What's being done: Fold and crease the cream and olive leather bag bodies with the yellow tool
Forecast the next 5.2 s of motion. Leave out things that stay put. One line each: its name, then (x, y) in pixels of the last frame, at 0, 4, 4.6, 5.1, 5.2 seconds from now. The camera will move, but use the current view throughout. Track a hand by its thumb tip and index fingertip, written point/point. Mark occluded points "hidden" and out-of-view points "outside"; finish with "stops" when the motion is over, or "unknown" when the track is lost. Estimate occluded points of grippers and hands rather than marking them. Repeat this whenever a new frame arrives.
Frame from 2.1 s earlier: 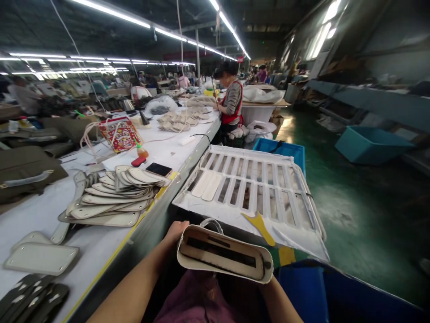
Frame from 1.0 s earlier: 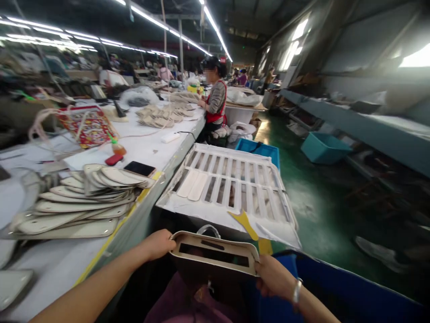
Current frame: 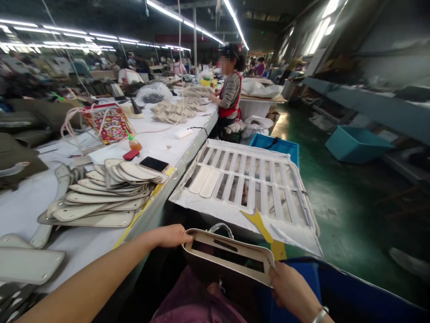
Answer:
olive and cream bag body with handle: (228, 262) (218, 247) stops
olive lining insert with cream base: (200, 179) hidden (201, 151) (226, 209) (248, 191)
right hand: (270, 267)/(270, 283) (244, 224)/(232, 212) (237, 228)/(234, 206) (265, 226)/(270, 183) (275, 232)/(282, 196)

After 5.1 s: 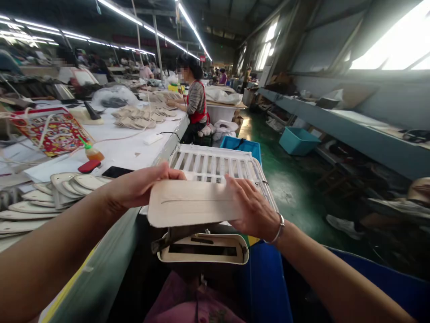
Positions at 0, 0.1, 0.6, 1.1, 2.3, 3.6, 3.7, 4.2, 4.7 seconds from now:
olive and cream bag body with handle: (203, 253) (203, 253) (201, 255) (199, 255) hidden (190, 271) (189, 271) (190, 271) (183, 271)
olive lining insert with cream base: (195, 204) (214, 186) (211, 217) (193, 232) (193, 253) (191, 250) (191, 250) (202, 254) (203, 254)
left hand: (174, 168)/(187, 184) (142, 210)/(181, 186) (188, 247)/(183, 249) (165, 246)/(159, 234) unknown
right hand: (228, 211)/(226, 175) (235, 214)/(235, 183) (227, 240)/(230, 211) (214, 250)/(206, 224) (216, 272)/(199, 244) (213, 277)/(198, 243) (213, 277)/(198, 242) (249, 277)/(243, 253) (245, 281)/(236, 265)

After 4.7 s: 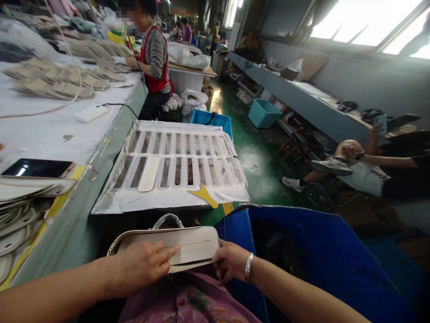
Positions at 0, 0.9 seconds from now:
left hand: (158, 269)/(164, 268) (164, 270)/(179, 260)
right hand: (216, 262)/(207, 247) (217, 243)/(205, 235)

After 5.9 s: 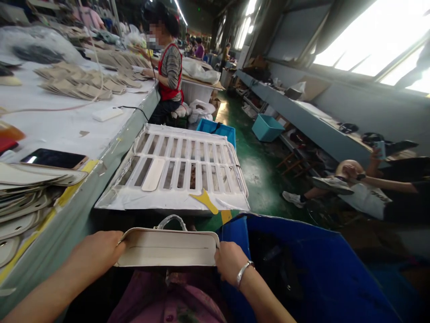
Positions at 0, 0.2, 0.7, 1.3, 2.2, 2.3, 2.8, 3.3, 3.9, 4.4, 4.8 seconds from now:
olive lining insert with cream base: (168, 249) (165, 248) (174, 248) (175, 247) (176, 248) (177, 248) (160, 247) (169, 247) (174, 247) stops
left hand: (120, 240)/(117, 250) (119, 239)/(118, 247) (121, 239)/(111, 255) (117, 244)/(114, 258) (119, 243)/(108, 255) (119, 243)/(108, 255) (116, 243)/(108, 252) (120, 246)/(109, 250) (130, 227)/(109, 255) (123, 244)/(107, 255) (119, 248)/(104, 258)

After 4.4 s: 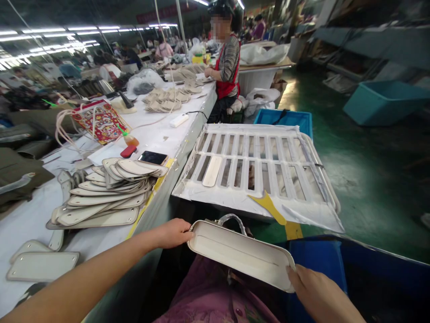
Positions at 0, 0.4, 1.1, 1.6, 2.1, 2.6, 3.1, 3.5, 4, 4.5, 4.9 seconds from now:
olive and cream bag body with handle: (240, 257) (239, 258) (241, 257) (241, 256) (241, 255) (243, 257) (239, 251) (235, 254) (228, 250) stops
olive lining insert with cream base: (240, 256) (239, 256) (241, 256) (241, 254) (241, 254) (243, 256) (239, 251) (235, 254) (227, 249) stops
left hand: (194, 235)/(184, 240) (192, 238)/(182, 243) (193, 229)/(186, 240) (195, 230)/(185, 237) (195, 234)/(187, 241) (200, 230)/(187, 242) (202, 228)/(187, 239) (211, 242)/(198, 252) (258, 280)/(276, 273) (262, 283)/(275, 274) (265, 296)/(274, 275)
right hand: (290, 272)/(289, 285) (292, 274)/(290, 283) (295, 275)/(291, 281) (292, 272)/(289, 283) (295, 276)/(291, 284) (297, 276)/(292, 284) (288, 265)/(287, 281) (294, 273)/(301, 294) (294, 271)/(297, 290) (286, 270)/(292, 289) (286, 268)/(290, 286)

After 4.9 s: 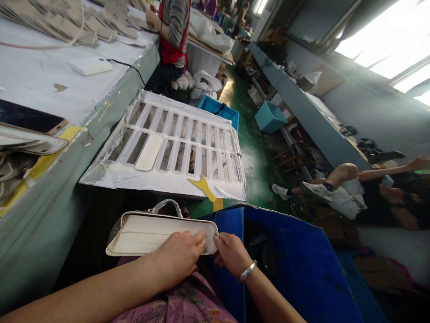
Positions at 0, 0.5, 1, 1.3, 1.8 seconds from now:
olive and cream bag body with handle: (162, 236) (162, 235) (160, 237) (164, 235) (168, 248)
olive lining insert with cream base: (160, 236) (161, 235) (159, 237) (162, 236) (168, 245)
left hand: (196, 265)/(205, 244) (198, 267)/(205, 243) (201, 268)/(207, 243) (197, 290)/(207, 245) (108, 235)/(105, 244)

